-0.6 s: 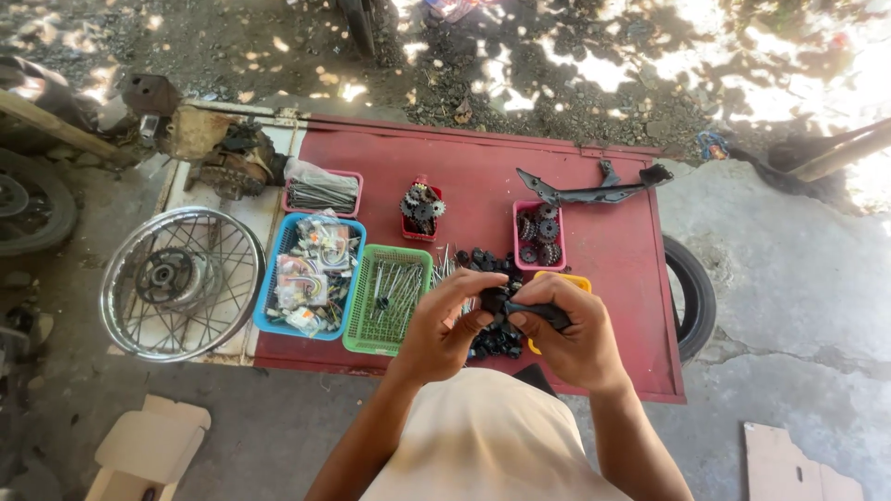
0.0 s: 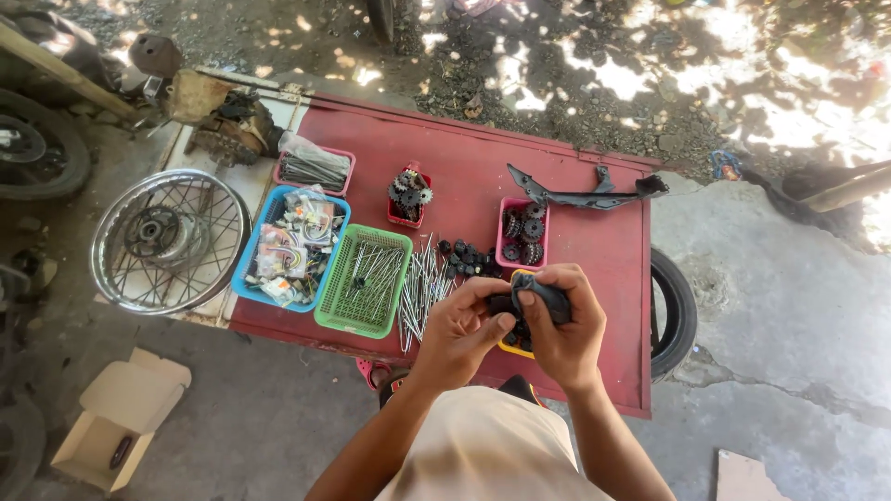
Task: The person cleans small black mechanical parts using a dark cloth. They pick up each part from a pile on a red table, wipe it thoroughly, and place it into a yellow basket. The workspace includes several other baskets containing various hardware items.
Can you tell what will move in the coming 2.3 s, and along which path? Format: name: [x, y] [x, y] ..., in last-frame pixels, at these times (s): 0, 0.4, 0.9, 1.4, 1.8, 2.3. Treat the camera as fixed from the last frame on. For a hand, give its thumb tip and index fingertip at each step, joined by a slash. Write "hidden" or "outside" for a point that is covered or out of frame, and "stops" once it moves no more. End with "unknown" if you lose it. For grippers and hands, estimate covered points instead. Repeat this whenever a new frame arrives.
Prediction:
dark cloth: [543, 296] [493, 303] [398, 278] [379, 285] [405, 290] [499, 307]
small black round part: [500, 303] [449, 291] [377, 261] [368, 265] [391, 252] [464, 273]
left hand: [512, 320]/[514, 292] [454, 305]/[455, 274] [375, 277]/[386, 250] [363, 284]/[385, 254] [382, 258]/[402, 239] [463, 282]/[471, 256]
right hand: [523, 292]/[535, 283] [472, 299]/[485, 288] [381, 271]/[395, 266] [368, 277]/[385, 272] [389, 282]/[405, 276] [477, 298]/[492, 289]

